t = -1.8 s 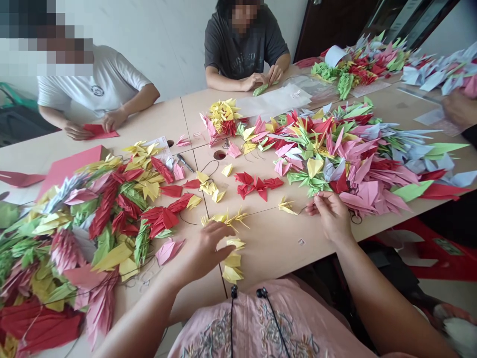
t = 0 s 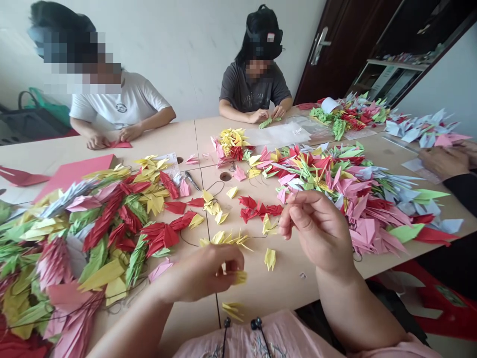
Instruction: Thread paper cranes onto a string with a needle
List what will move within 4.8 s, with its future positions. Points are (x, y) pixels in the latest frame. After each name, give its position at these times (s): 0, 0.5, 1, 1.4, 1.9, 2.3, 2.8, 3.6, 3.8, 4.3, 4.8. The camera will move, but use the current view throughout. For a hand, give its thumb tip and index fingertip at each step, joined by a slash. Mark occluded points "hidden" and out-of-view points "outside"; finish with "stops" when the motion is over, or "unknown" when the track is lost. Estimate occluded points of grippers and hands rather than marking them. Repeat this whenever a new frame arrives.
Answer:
yellow paper crane: (238, 276) (215, 212) (209, 201) (216, 205) (216, 208) (217, 210) (219, 212) (172, 200) (167, 203) (176, 203) (185, 204)
sewing needle: (289, 205) hidden hidden hidden hidden hidden hidden (219, 210) (218, 206) (217, 210) (222, 207)
string of yellow paper cranes: (230, 241) (207, 247) (205, 236) (211, 239) (215, 241) (216, 241) (218, 239) (212, 239) (214, 235) (218, 234) (220, 231)
left hand: (231, 276)/(239, 277) (213, 220)/(202, 202) (211, 210)/(199, 197) (206, 210)/(214, 198) (208, 213)/(212, 192) (220, 213)/(212, 195) (221, 223)/(229, 214) (172, 213)/(176, 188) (174, 216)/(173, 198) (172, 217)/(176, 200) (182, 216)/(183, 195)
right hand: (290, 210)/(289, 202) (243, 208)/(230, 197) (233, 209)/(216, 183) (235, 206)/(221, 196) (231, 211)/(224, 207) (230, 209)/(226, 207) (230, 202)/(232, 206) (230, 215)/(219, 210) (233, 211)/(218, 207) (232, 212)/(220, 210) (238, 206)/(223, 206)

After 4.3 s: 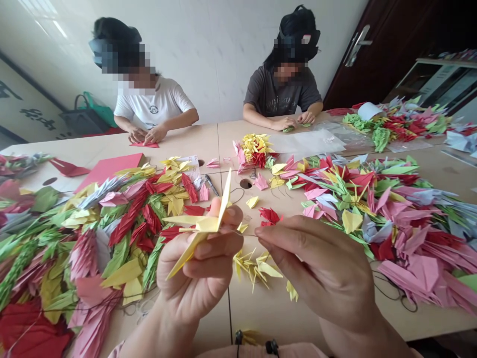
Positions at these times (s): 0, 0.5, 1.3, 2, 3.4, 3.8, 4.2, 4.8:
yellow paper crane: (207, 225) (220, 232) (213, 220) (219, 222) (252, 225) (245, 224) (244, 221) (245, 219)
string of yellow paper cranes: (252, 267) (254, 263) (256, 263) (258, 261) (238, 275) (238, 283) stops
left hand: (204, 244)/(205, 218) (217, 249)/(215, 215) (208, 229)/(207, 211) (214, 234)/(213, 212) (255, 233)/(253, 212) (251, 225)/(252, 208) stops
right hand: (268, 239)/(255, 237) (275, 233)/(258, 232) (273, 235)/(258, 235) (276, 232)/(260, 231) (266, 231)/(264, 228) (251, 242)/(250, 222) (258, 226)/(245, 226) (254, 226)/(245, 229)

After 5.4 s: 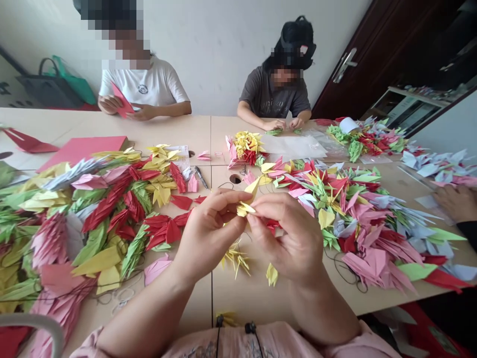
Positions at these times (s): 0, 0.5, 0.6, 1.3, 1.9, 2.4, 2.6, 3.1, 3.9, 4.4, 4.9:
yellow paper crane: (245, 207) (269, 234) (268, 238) (276, 282) (264, 299) (259, 312) stops
sewing needle: hidden hidden hidden hidden (290, 259) (276, 247) (279, 240) (259, 235) (240, 219) (236, 212) (248, 224)
string of yellow paper cranes: (236, 259) (250, 273) (252, 276) (233, 261) (233, 256) (237, 259) (236, 259) (240, 266) (233, 256) (233, 249) (246, 245)
left hand: (247, 217)/(253, 199) (279, 239)/(277, 226) (282, 246)/(277, 234) (290, 307)/(279, 284) (268, 310)/(268, 297) (244, 234)/(241, 226) (248, 232)/(244, 231) (262, 225)/(253, 223) (237, 211)/(243, 213) (227, 202)/(224, 201) (245, 229)/(242, 224)
right hand: (252, 215)/(249, 217) (281, 233)/(278, 226) (282, 239)/(278, 232) (283, 288)/(278, 293) (297, 268)/(295, 272) (277, 251)/(276, 254) (280, 244)/(279, 248) (264, 244)/(263, 244) (242, 224)/(246, 221) (243, 220)/(245, 227) (257, 213)/(258, 219)

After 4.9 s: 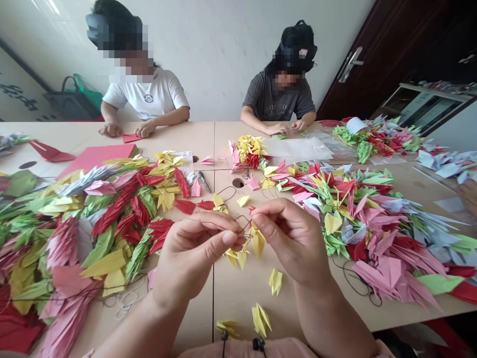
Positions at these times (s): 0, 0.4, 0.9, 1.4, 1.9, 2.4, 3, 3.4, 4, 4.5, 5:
sewing needle: (242, 229) (239, 227) (216, 234) (213, 239) (239, 237) (234, 230) (240, 239) (239, 238) (233, 234) (246, 236) (319, 254)
string of yellow paper cranes: (240, 251) (239, 256) (237, 259) (244, 251) (240, 255) (238, 255) (240, 258) (239, 256) (239, 268) (239, 261) (244, 256)
left hand: (238, 234)/(234, 229) (236, 233)/(237, 227) (236, 231)/(236, 228) (244, 243)/(246, 242) (235, 239)/(235, 236) (229, 226)/(225, 223) (236, 235)/(236, 235) (233, 232)/(235, 233) (228, 223)/(229, 225) (241, 235)/(247, 236) (286, 324)/(292, 311)
right hand: (252, 218)/(254, 224) (245, 243)/(249, 251) (241, 250)/(247, 260) (255, 227)/(259, 235) (241, 238)/(246, 247) (242, 244)/(244, 250) (246, 240)/(249, 248) (266, 244)/(265, 251) (275, 261)/(270, 263) (244, 242)/(245, 239) (324, 249)/(321, 254)

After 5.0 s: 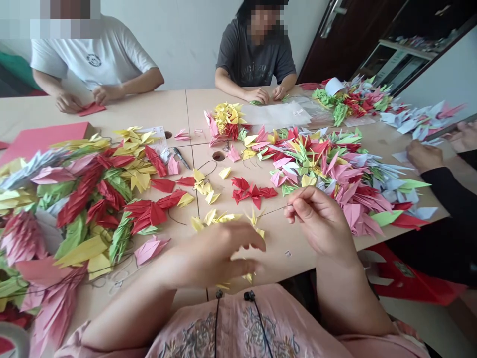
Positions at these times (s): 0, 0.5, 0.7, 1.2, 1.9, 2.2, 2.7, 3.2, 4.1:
yellow paper crane: (248, 275) (250, 260) (242, 220) (187, 189) (136, 184) (143, 183) (145, 187) (142, 187) (146, 193)
sewing needle: (289, 206) (316, 203) (308, 187) (212, 194) (215, 189) (215, 191) (216, 195) (217, 199) (217, 202)
string of yellow paper cranes: (221, 219) (227, 224) (229, 231) (193, 219) (200, 216) (202, 217) (209, 219) (205, 216) (205, 221)
left hand: (262, 267)/(267, 257) (247, 258)/(254, 266) (241, 211)/(246, 215) (188, 187)/(184, 177) (155, 183)/(150, 166) (157, 179)/(158, 168) (160, 185)/(161, 176) (156, 182)/(159, 176) (155, 175)/(157, 182)
right hand: (293, 200)/(291, 205) (322, 202)/(318, 206) (299, 200)/(298, 205) (215, 195)/(210, 202) (229, 195)/(215, 192) (229, 196)/(215, 192) (232, 196)/(217, 195) (233, 200)/(218, 198) (234, 202)/(220, 203)

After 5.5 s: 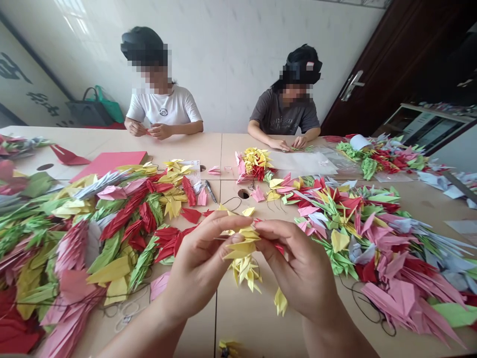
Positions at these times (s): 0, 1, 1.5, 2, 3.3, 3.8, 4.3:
yellow paper crane: (242, 242) (243, 241) (247, 234) (252, 231) (241, 229) stops
string of yellow paper cranes: (246, 271) (253, 277) (253, 282) (265, 288) (250, 275) (249, 275) (251, 271)
left hand: (243, 233)/(253, 221) (223, 222)/(256, 228) (248, 242)/(264, 241) (255, 236)/(266, 235) (250, 237)/(255, 225) (248, 236)/(259, 227) (246, 239)/(254, 224)
right hand: (257, 241)/(253, 230) (258, 260)/(264, 258) (257, 260)/(264, 264) (259, 256)/(263, 254) (250, 250)/(256, 262) (255, 252)/(253, 259) (255, 249)/(263, 264)

